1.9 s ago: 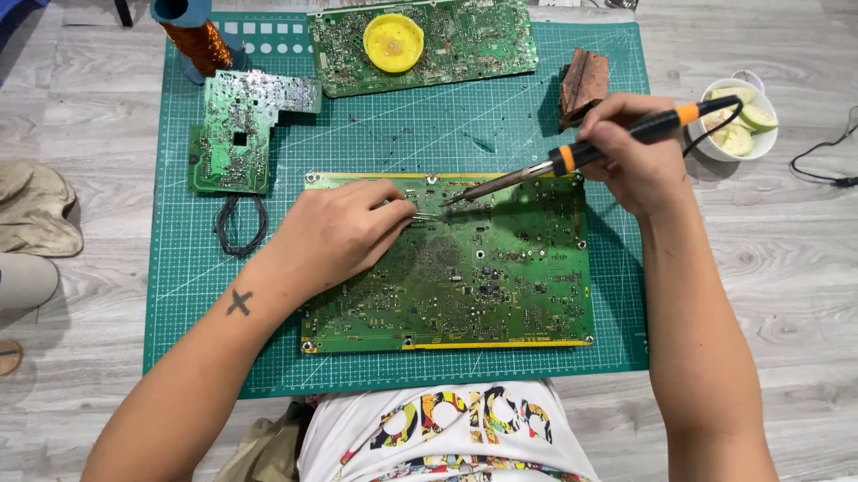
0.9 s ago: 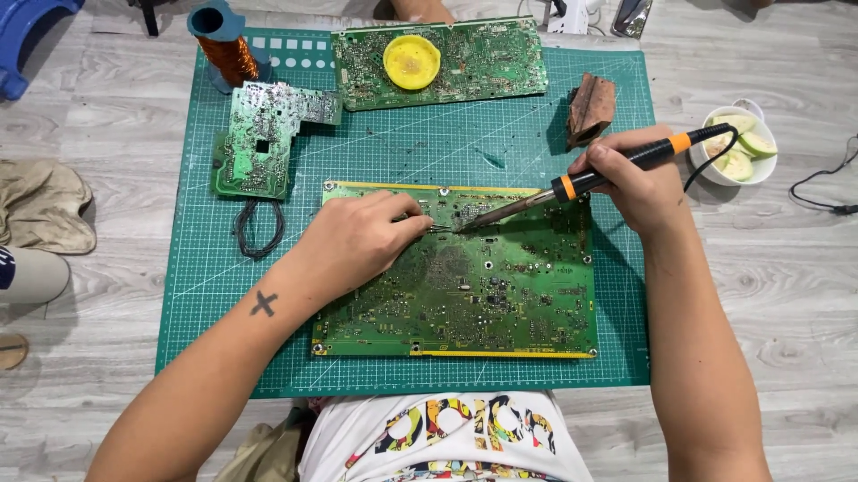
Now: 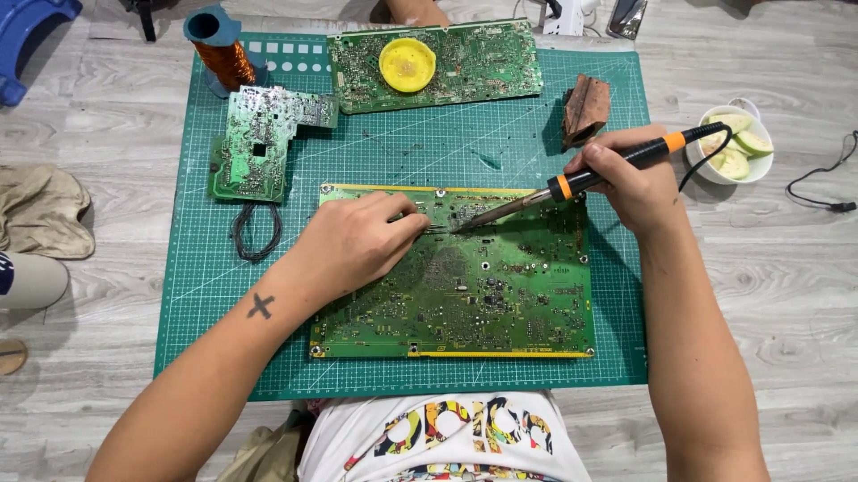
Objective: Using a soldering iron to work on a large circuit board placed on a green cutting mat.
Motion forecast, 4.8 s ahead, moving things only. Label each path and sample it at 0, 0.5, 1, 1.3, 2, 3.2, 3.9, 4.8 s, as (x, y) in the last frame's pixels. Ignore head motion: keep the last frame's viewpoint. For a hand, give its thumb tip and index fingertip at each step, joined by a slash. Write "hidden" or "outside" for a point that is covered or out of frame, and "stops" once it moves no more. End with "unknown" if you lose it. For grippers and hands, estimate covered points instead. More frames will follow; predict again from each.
black and orange soldering iron: (576, 182) (577, 182) (581, 182) (588, 180) (593, 173) (583, 176) (524, 178) (525, 198)
metal tweezers: (428, 229) (428, 229) (427, 229) (427, 228) (427, 225) (429, 225) (422, 229) (379, 232)
left hand: (416, 225)/(418, 225) (417, 226)/(419, 226) (416, 225)/(419, 224) (415, 224)/(418, 224) (415, 222)/(418, 222) (414, 224)/(414, 226) (410, 219)/(408, 221) (289, 175)/(319, 153)
right hand: (591, 146)/(585, 168) (592, 148)/(584, 169) (599, 149)/(588, 169) (605, 145)/(599, 168) (616, 133)/(613, 155) (602, 138)/(595, 159) (556, 143)/(588, 198) (620, 192)/(638, 241)

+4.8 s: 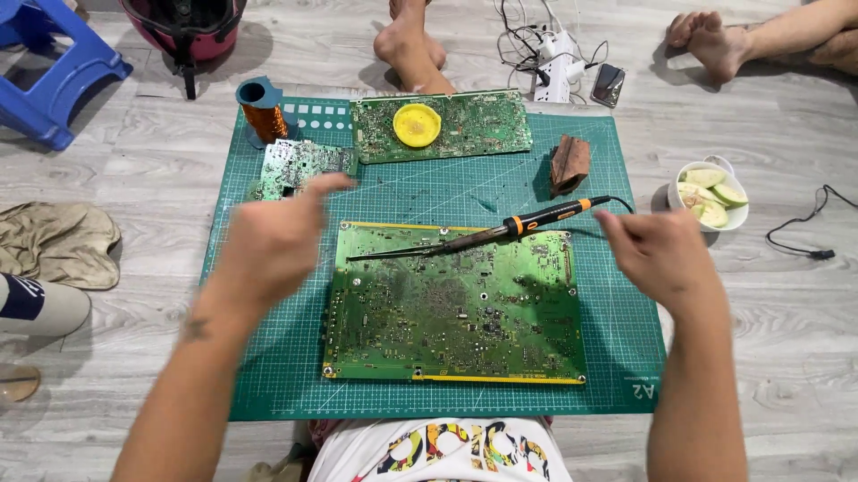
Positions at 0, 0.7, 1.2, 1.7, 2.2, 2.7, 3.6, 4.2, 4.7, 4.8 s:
black and orange soldering iron: (523, 224) (523, 224) (523, 224) (523, 224) (523, 224) (523, 224) (523, 224) (538, 212) (576, 190) (580, 190)
metal tweezers: (393, 253) (393, 253) (393, 253) (393, 253) (393, 253) (393, 253) (393, 253) (402, 251) (407, 226) (410, 226)
left hand: (321, 196)/(346, 178) (162, 350)/(181, 346) (181, 322)/(198, 318) (183, 322)/(204, 316) (178, 332)/(201, 290) (213, 317)/(202, 283) (357, 231)/(366, 214) (398, 255)/(395, 244) (403, 225)/(406, 217) (402, 227)/(409, 216)
right hand: (600, 215)/(617, 258) (623, 403)/(622, 394) (578, 444)/(578, 437) (597, 442)/(596, 438) (684, 314)/(663, 293) (621, 307)/(631, 272) (626, 249)/(629, 232) (578, 213)/(570, 193) (607, 175)/(645, 176) (612, 172)/(641, 170)

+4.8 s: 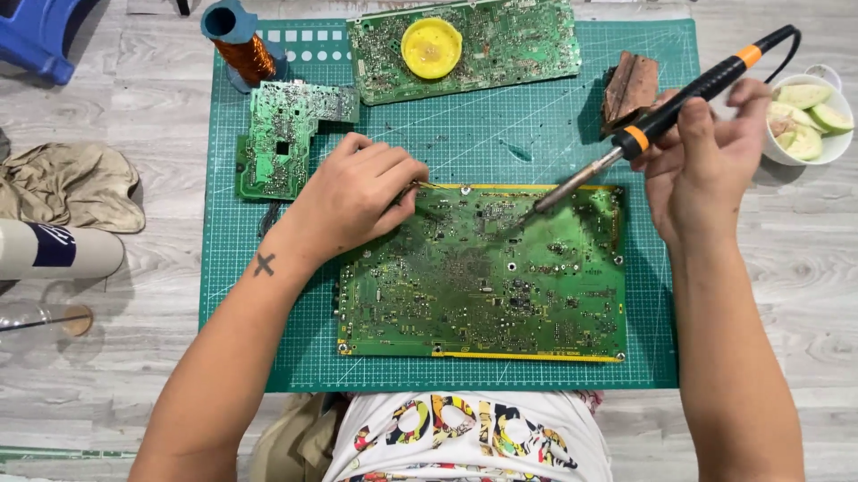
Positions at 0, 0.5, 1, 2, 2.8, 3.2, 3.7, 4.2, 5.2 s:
black and orange soldering iron: (646, 131) (613, 179) (630, 176) (624, 178) (619, 181) (619, 180) (622, 184) stops
metal tweezers: (422, 185) (430, 195) (436, 200) (437, 199) (433, 204) (434, 208) (433, 213) (435, 215) (436, 220)
left hand: (413, 185)/(420, 172) (410, 194)/(419, 186) (414, 199)/(422, 188) (414, 198)/(422, 187) (412, 203)/(419, 195) (413, 207)/(420, 199) (410, 211)/(421, 202) (414, 213)/(422, 203) (412, 215)/(418, 210)
right hand: (697, 104)/(740, 97) (632, 157)/(616, 146) (654, 159)/(625, 159) (644, 161)/(620, 158) (640, 164)/(618, 161) (639, 165)/(617, 163) (642, 169)/(620, 164) stops

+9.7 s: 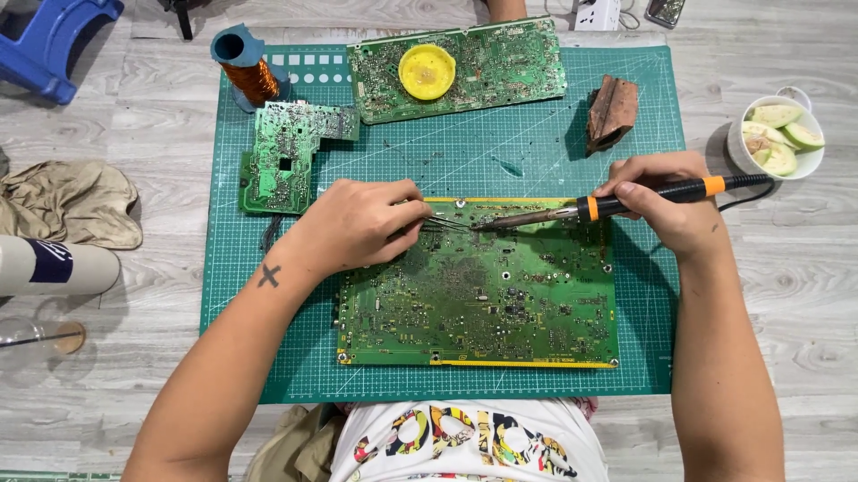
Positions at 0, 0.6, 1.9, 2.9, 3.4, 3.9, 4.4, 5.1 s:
metal tweezers: (434, 220) (433, 220) (428, 210) stops
left hand: (415, 217)/(418, 211) (413, 219)/(417, 211) (404, 211)/(411, 203) (405, 215)/(406, 209) (405, 215)/(406, 208) (403, 212)/(403, 205) (400, 207)/(406, 199) (403, 209)/(411, 195)

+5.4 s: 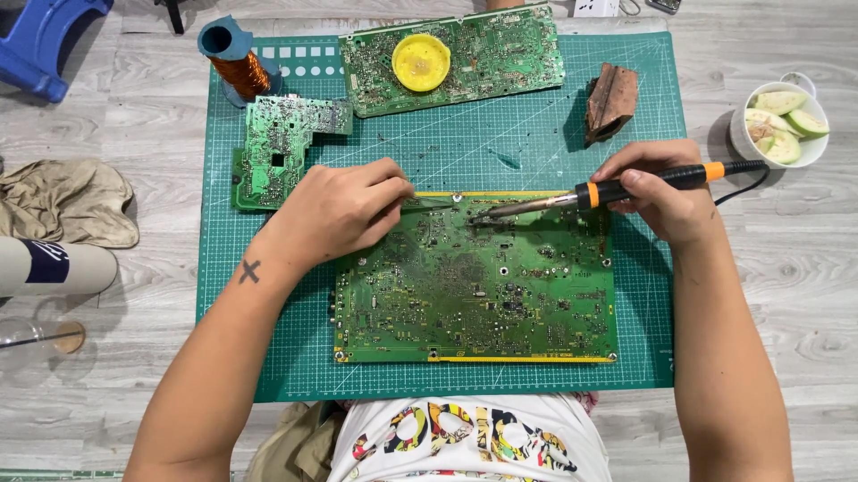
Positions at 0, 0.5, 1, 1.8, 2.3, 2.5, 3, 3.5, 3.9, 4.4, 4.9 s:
metal tweezers: (417, 202) (415, 202) (419, 204) (419, 205) (420, 198) (422, 205) (430, 210) stops
left hand: (394, 202)/(401, 191) (390, 201)/(396, 192) (393, 202)/(399, 193) (394, 203)/(401, 192) (391, 201)/(403, 186) (396, 206)/(407, 194) (410, 206)/(411, 201) (410, 205)/(413, 202) (408, 202)/(407, 196) (407, 207)/(411, 203) (409, 209)/(416, 207)
right hand: (630, 181)/(602, 175) (618, 184)/(595, 176) (618, 184)/(593, 177) (612, 183)/(593, 175) (618, 177)/(599, 172) (622, 175)/(600, 169) (619, 174)/(599, 171) (618, 176)/(598, 172) (613, 186)/(591, 178) (612, 180)/(590, 178) (608, 166)/(587, 171)

